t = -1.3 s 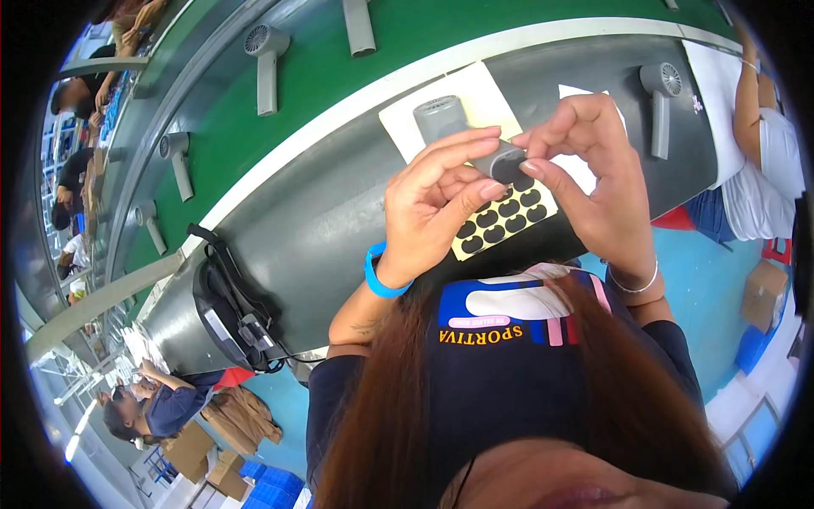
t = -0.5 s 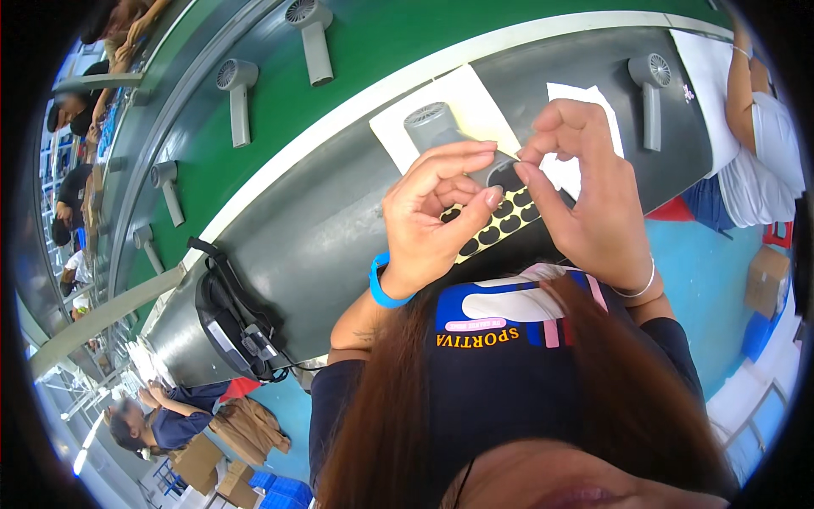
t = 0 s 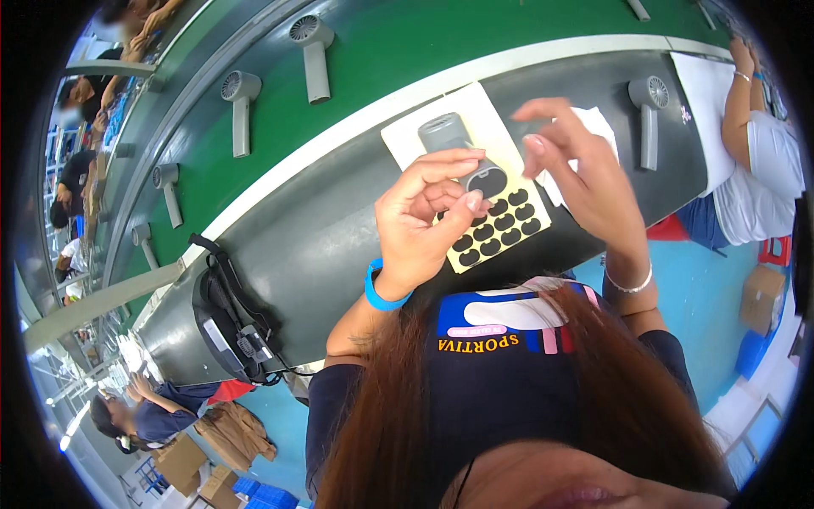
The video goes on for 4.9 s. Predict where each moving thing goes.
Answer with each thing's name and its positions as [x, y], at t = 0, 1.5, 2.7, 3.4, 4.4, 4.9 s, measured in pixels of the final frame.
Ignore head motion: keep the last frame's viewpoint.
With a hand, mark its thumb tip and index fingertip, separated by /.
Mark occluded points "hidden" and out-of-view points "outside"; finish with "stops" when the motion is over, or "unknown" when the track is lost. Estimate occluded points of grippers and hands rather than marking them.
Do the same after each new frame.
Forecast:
grey handheld fan: [460, 153] outside hidden hidden hidden hidden
grey handheld fan: [240, 111] [189, 140] [442, 141] [465, 147] [487, 145] [487, 145]
left hand: [476, 198]/[472, 162] [173, 161]/[155, 164] [455, 156]/[430, 118] [468, 174]/[451, 130] [518, 197]/[516, 146] [517, 192]/[518, 145]
right hand: [530, 146]/[534, 113] [505, 27]/outside [500, 189]/[496, 167] [534, 179]/[536, 166] [548, 172]/[569, 131] [549, 171]/[568, 131]

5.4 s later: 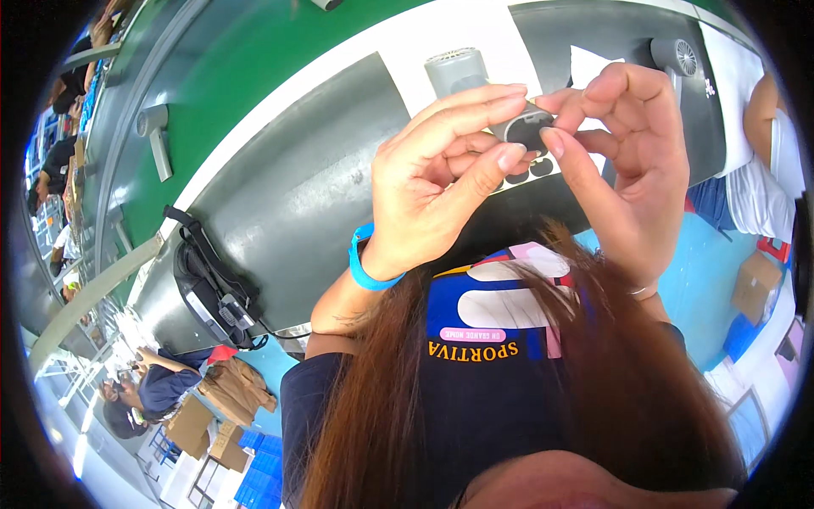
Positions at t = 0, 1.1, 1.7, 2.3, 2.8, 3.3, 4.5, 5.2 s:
grey handheld fan: [476, 92] [468, 97] outside hidden hidden hidden hidden hidden
grey handheld fan: hidden outside outside [410, 3] [366, 62] [392, 79] [411, 74] [403, 71]
black oval sticker: [529, 132] [466, 140] hidden hidden hidden hidden hidden hidden
black oval sticker: [416, 134] [416, 134] [416, 134] [416, 134] [416, 134] [443, 129] [414, 118] [429, 110]
left hand: [514, 156]/[521, 99] [468, 155]/[470, 112] outside outside [380, 87]/[361, 36] [430, 121]/[401, 70] [474, 146]/[472, 80] [476, 140]/[478, 80]
right hand: [556, 136]/[586, 82] [489, 100]/[453, 89] outside [517, 59]/[512, 40] [451, 126]/[449, 107] [481, 124]/[480, 116] [518, 118]/[554, 58] [520, 118]/[555, 63]

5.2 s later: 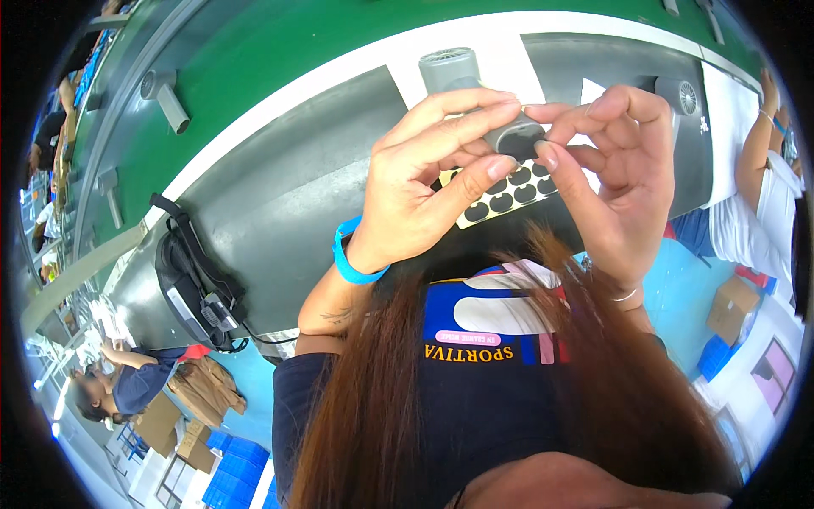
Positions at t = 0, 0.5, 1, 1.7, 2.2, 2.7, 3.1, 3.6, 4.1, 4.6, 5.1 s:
grey handheld fan: [471, 92] [471, 89] [474, 92] outside outside stops
grey handheld fan: hidden hidden outside outside outside outside outside outside outside [488, 147] [525, 126]
black oval sticker: [455, 160] [455, 160] [455, 160] [455, 160] [455, 160] [455, 160] [459, 164] [559, 36] outside [602, 87] [555, 99]
left hand: [504, 164]/[515, 108] [504, 161]/[518, 114] [507, 160]/[520, 120] [500, 35]/[490, 13] [446, 31]/[446, 18] [455, 127]/[457, 99] [460, 130]/[465, 101] [563, 294]/[591, 284] [649, 498]/[667, 473] [586, 439]/[601, 434] [460, 148]/[454, 110]
right hand: [548, 148]/[589, 104] [545, 149]/[586, 105] [549, 145]/[589, 105] outside [541, 8]/outside [477, 167]/[475, 153] [479, 153]/[482, 150] outside [615, 2]/outside [586, 137]/[617, 93] [511, 160]/[531, 119]

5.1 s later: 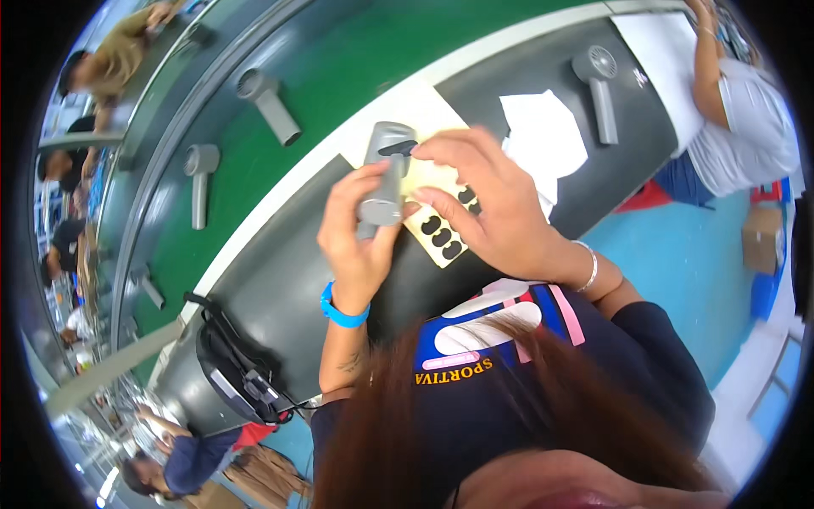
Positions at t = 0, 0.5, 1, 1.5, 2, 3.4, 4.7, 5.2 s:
grey handheld fan: [385, 174] [366, 187] [374, 187] [380, 186] [385, 183] [394, 184] [393, 11] [376, 25]
black oval sticker: [398, 148] [429, 197] [409, 205] [405, 203] [406, 201] [410, 202] hidden hidden
left hand: [402, 203]/[379, 177] [420, 211]/[396, 174] [428, 220]/[410, 175] [428, 219]/[414, 176] [428, 219]/[412, 174] [426, 220]/[414, 179] [388, 63]/[396, 48] [404, 202]/[394, 167]
right hand: [426, 196]/[424, 161] [473, 184]/[473, 171] [453, 188]/[456, 133] [452, 188]/[457, 133] [452, 187]/[459, 134] [451, 189]/[453, 138] [416, 47]/[409, 23] [453, 181]/[444, 152]

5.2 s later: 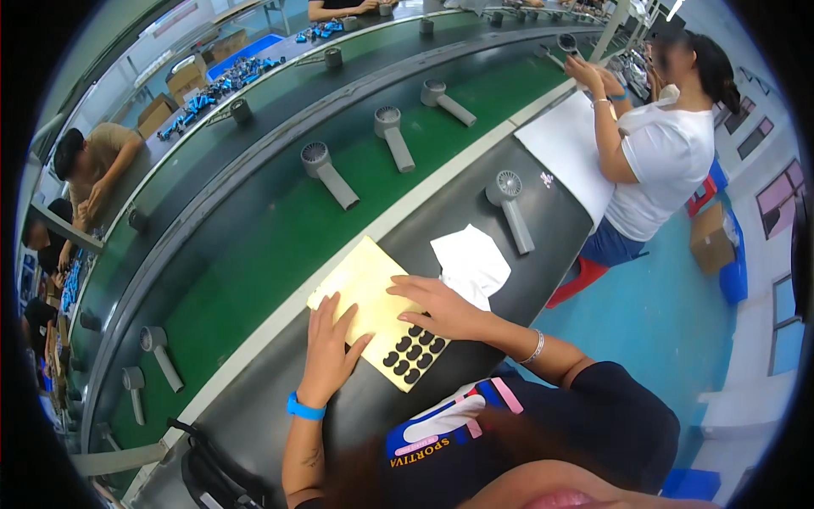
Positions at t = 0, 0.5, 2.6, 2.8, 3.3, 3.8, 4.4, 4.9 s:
grey handheld fan: [394, 137] [394, 137] [370, 295] [376, 299] stops
black oval sticker: hidden hidden [410, 312] [405, 329] stops
left hand: [366, 338]/[354, 309] [391, 332]/[373, 294] [379, 329]/[373, 302] [395, 337]/[387, 307] [410, 339]/[393, 304] stops
right hand: [404, 315]/[393, 292] [429, 292]/[425, 282] [428, 311]/[423, 300] [420, 321]/[418, 286] stops

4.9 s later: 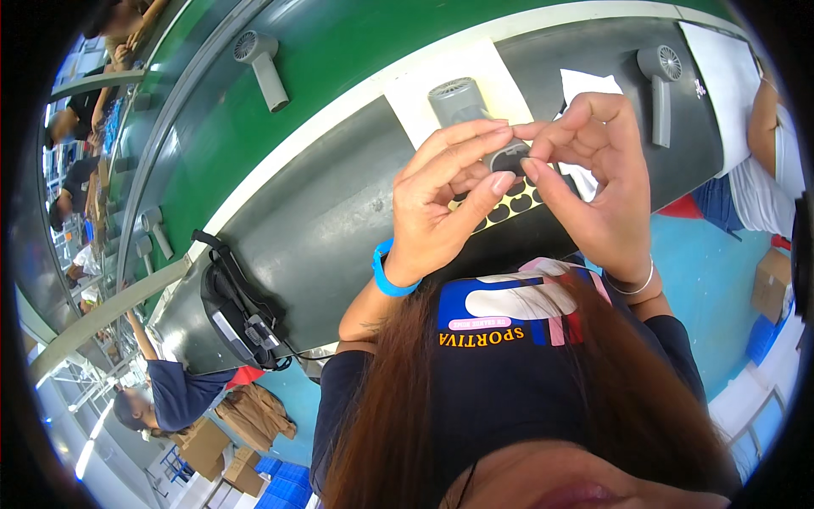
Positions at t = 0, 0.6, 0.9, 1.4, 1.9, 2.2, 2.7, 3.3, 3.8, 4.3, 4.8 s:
grey handheld fan: [473, 120] [478, 127] [480, 131] [455, 110] [534, 88] [560, 24] outside outside hidden hidden hidden
grey handheld fan: outside outside outside outside outside outside outside [342, 55] [404, 119] [449, 146] [467, 145]
black oval sticker: [511, 162] [525, 169] [521, 170] [487, 144] [513, 122] [511, 104] hidden hidden hidden hidden hidden
right hand: [536, 165]/[560, 121] [549, 158]/[575, 117] [544, 162]/[570, 121] [507, 147]/[479, 96] [499, 133]/[493, 117] [510, 105]/[493, 68] outside [546, 91]/[535, 78] [521, 151]/[515, 143] [523, 177]/[526, 167] [557, 182]/[576, 125]

